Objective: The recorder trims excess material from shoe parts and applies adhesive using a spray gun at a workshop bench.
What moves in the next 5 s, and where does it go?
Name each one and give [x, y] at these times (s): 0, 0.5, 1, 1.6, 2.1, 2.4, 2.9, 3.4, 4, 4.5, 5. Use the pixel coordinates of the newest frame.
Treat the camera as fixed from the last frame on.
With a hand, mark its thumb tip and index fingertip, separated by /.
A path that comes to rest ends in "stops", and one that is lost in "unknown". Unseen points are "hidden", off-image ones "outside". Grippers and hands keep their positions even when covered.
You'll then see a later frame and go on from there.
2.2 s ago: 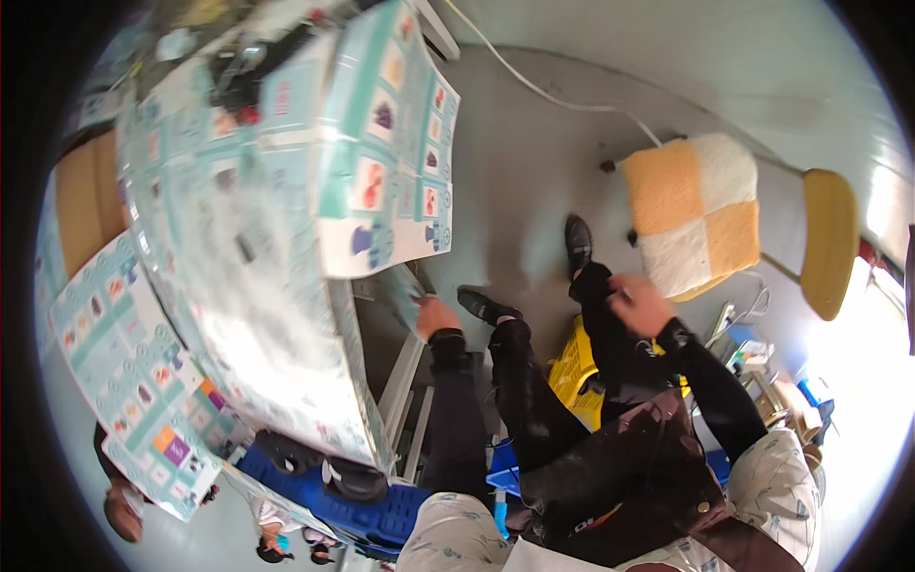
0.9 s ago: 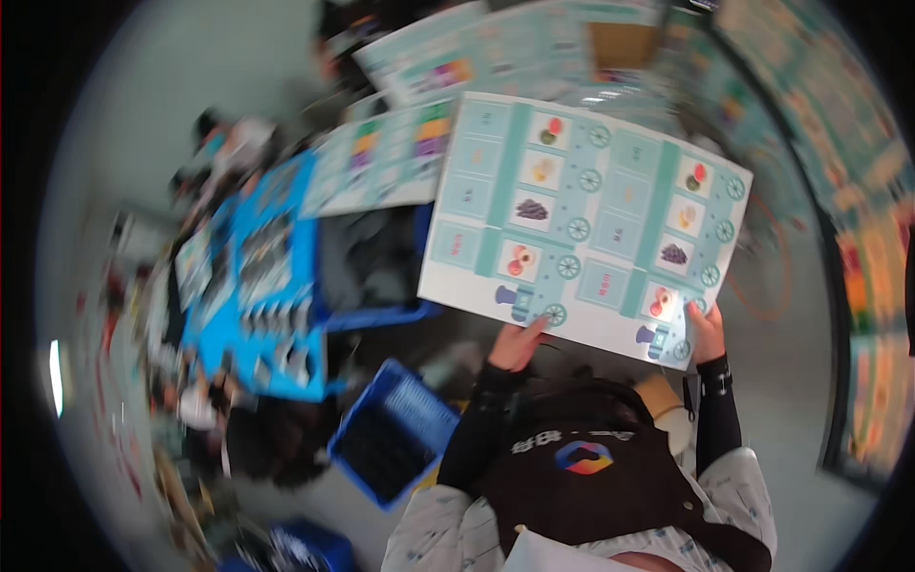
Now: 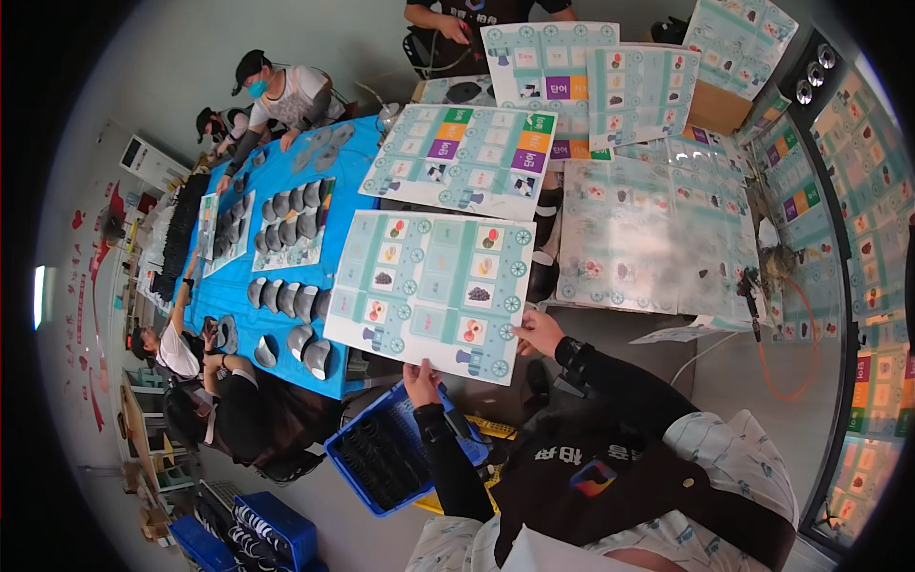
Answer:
teal fruit-print card sheet: [432, 293] [412, 305] stops
card sheet with purple, orange and green blocks: hidden hidden hidden hidden hidden [520, 166] [520, 166] [520, 166] [520, 166] [520, 166] [482, 171]
black shoe part with white patch: [542, 277] [542, 277] [521, 278] [597, 280] [676, 278] [675, 271] [616, 300] [623, 299] [646, 283] stops
left hand: [425, 356]/[422, 352] [487, 365]/[484, 360] [518, 290]/[507, 300] [596, 305]/[592, 293] [668, 281]/[663, 278] [660, 271]/[648, 266] [609, 298]/[598, 297] [602, 298]/[593, 300] [589, 257]/[583, 249] [531, 169]/[533, 173] [519, 179]/[500, 175]
right hand: [517, 324]/[519, 319] [689, 338]/[688, 338] [735, 371]/[733, 371] [713, 315]/[706, 315] [679, 285]/[684, 281] [679, 281]/[682, 280] [744, 307]/[751, 301] [737, 303]/[744, 285] [756, 299]/[758, 294] [761, 294]/[762, 289] [764, 298]/[762, 288]

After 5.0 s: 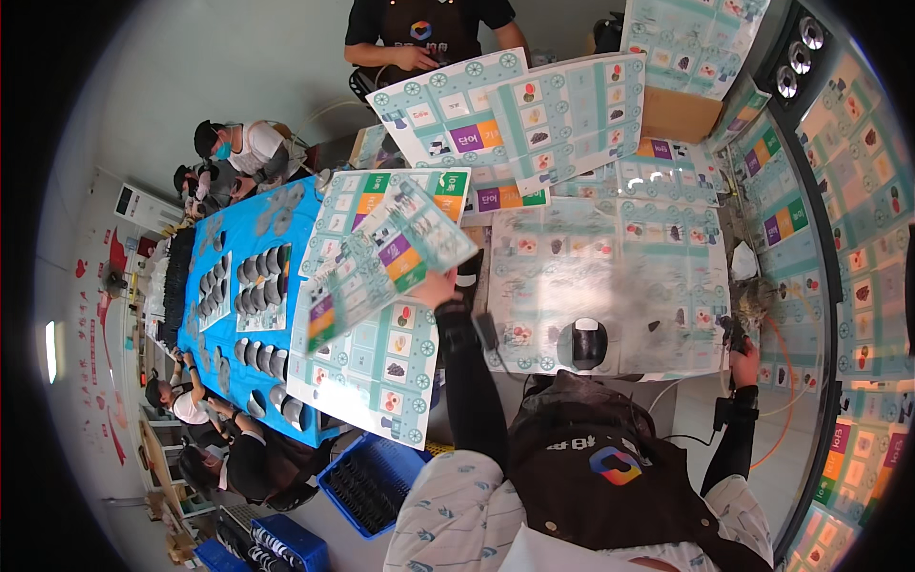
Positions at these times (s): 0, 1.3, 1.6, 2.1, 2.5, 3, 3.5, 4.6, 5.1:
card sheet with purple, orange and green blocks: [383, 262] [370, 231] [384, 225] stops
adhesive spray gun with orange hose: [733, 335] [720, 326] [704, 331] [652, 352] [610, 327] [614, 325] [606, 306] [619, 329] [618, 333]
left hand: [432, 254]/[416, 248] [369, 268]/[359, 281] [493, 314]/[477, 309] [575, 338]/[565, 335] [565, 330]/[561, 320] [566, 328]/[562, 319] [570, 328]/[566, 317] [573, 328]/[568, 318] [565, 325]/[564, 318]
right hand: [732, 349]/[731, 336] [722, 343]/[718, 329] [702, 345]/[699, 324] [660, 367]/[654, 357] [618, 336]/[617, 334] [621, 340]/[619, 336] [614, 314]/[614, 316] [629, 337]/[626, 334] [618, 346]/[615, 335]

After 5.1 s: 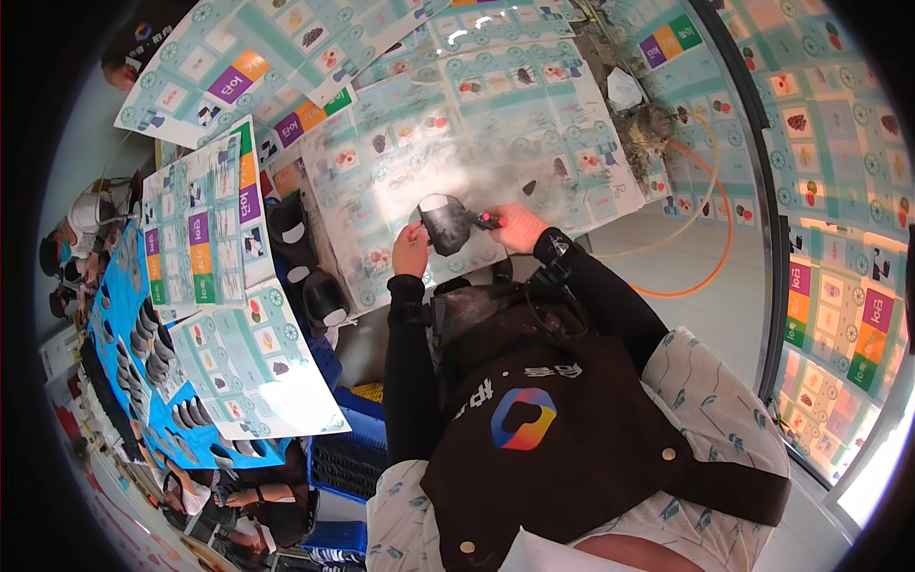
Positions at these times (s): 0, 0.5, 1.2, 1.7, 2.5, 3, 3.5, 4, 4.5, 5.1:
black shoe part with white patch: [445, 223] [447, 224] [432, 228] [432, 228] [428, 231] [265, 321] [199, 345] [188, 345] stops
black shoe part with white patch: [325, 299] [325, 299] [325, 299] [325, 299] [325, 299] [325, 299] [325, 299] [325, 299] [315, 303] [370, 280]
adhesive spray gun with orange hose: [482, 220] [487, 215] [448, 214] [447, 229] [478, 206] [560, 190] [557, 200] [551, 204] [550, 211] [580, 222]
left hand: [424, 227]/[421, 219] [439, 225]/[424, 218] [406, 235]/[401, 231] [386, 246]/[382, 242] [413, 234]/[408, 239] [246, 333]/[247, 334] [181, 356]/[177, 347] [190, 331]/[186, 325] [337, 279]/[323, 263] [344, 284]/[347, 276]
right hand: [490, 233]/[482, 220] [501, 220]/[497, 215] [462, 221]/[458, 215] [465, 228]/[461, 223] [494, 220]/[491, 205] [575, 207]/[558, 194] [569, 219]/[552, 205] [565, 227]/[550, 212] [566, 234]/[549, 215] [597, 242]/[580, 227]

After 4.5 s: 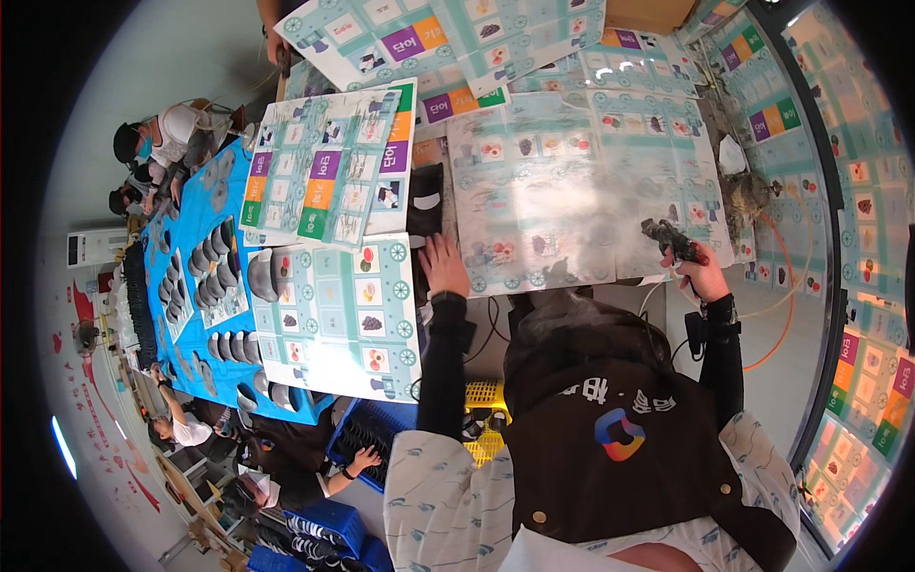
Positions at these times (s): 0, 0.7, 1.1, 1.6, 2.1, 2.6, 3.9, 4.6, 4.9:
black shoe part with white patch: [426, 272] [489, 264] [534, 259] [570, 237] [572, 238] stops
adhesive spray gun with orange hose: [672, 242] [691, 258] [667, 253] [604, 235] [606, 224] [612, 246] [609, 252] [591, 224] [600, 237]
left hand: [452, 257]/[444, 237] [455, 264]/[458, 258] [505, 261]/[496, 232] [555, 244]/[546, 231] [551, 242]/[547, 234] [551, 242]/[545, 233] [550, 238]/[539, 231] [515, 251]/[510, 246] [519, 247]/[515, 241]
right hand: [681, 264]/[669, 245] [701, 278]/[690, 262] [674, 272]/[665, 262] [618, 241]/[612, 234] [613, 230]/[612, 225] [625, 244]/[622, 242] [618, 264]/[612, 258] [601, 238]/[595, 227] [609, 248]/[602, 239]

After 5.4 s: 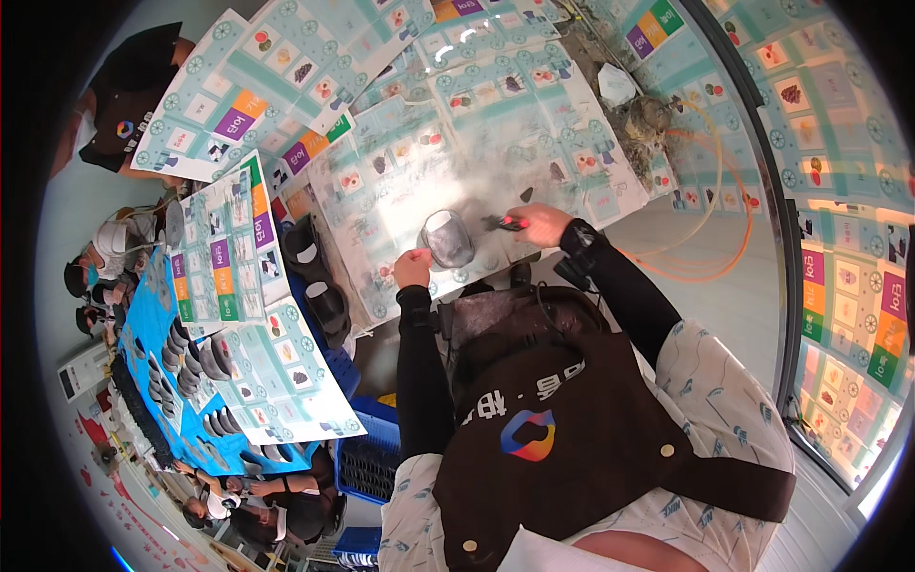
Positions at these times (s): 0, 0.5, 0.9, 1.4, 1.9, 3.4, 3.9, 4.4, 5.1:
black shoe part with white patch: [448, 239] [363, 316] [237, 356] [233, 356] [233, 356] hidden hidden hidden hidden
adhesive spray gun with orange hose: [505, 223] [597, 166] [580, 181] hidden hidden hidden hidden hidden hidden
left hand: [428, 245]/[426, 248] [338, 325]/[332, 323] [219, 360]/[216, 353] [226, 376]/[212, 367] [525, 454]/[537, 452] [653, 510]/[654, 507] [677, 522]/[677, 519] outside outside
right hand: [519, 230]/[513, 217] [598, 182]/[599, 162] [588, 196]/[588, 172] [515, 229]/[503, 215] [393, 370]/[385, 374] [576, 555]/[577, 553] [612, 562]/[613, 559] outside outside

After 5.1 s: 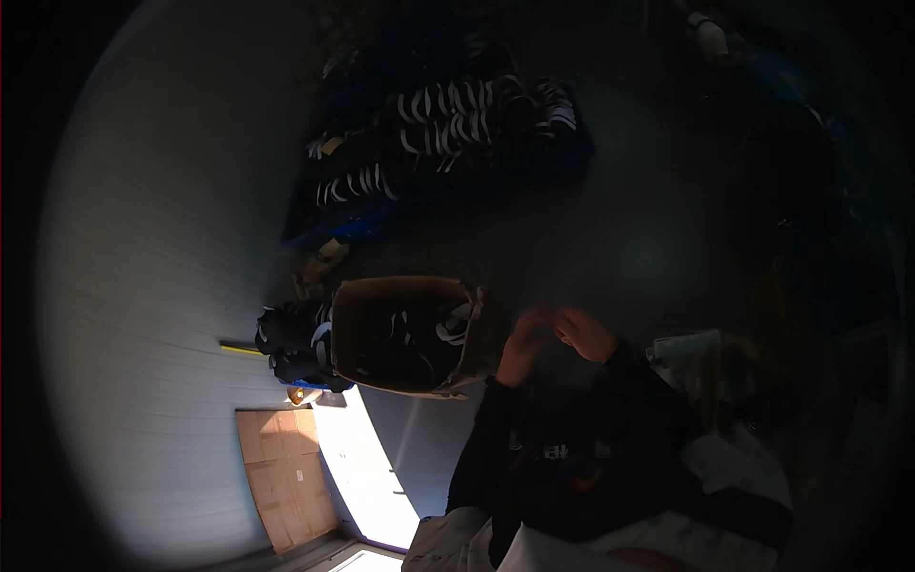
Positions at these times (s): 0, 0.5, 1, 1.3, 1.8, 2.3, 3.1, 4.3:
left hand: [547, 340]/[554, 318] [643, 151]/[656, 142] [635, 48]/[638, 52] [618, 2]/[620, 9] outside/[570, 2] outside outside outside
right hand: [556, 314]/[562, 333] [659, 143]/[652, 152] [667, 60]/[664, 60] outside outside outside outside outside

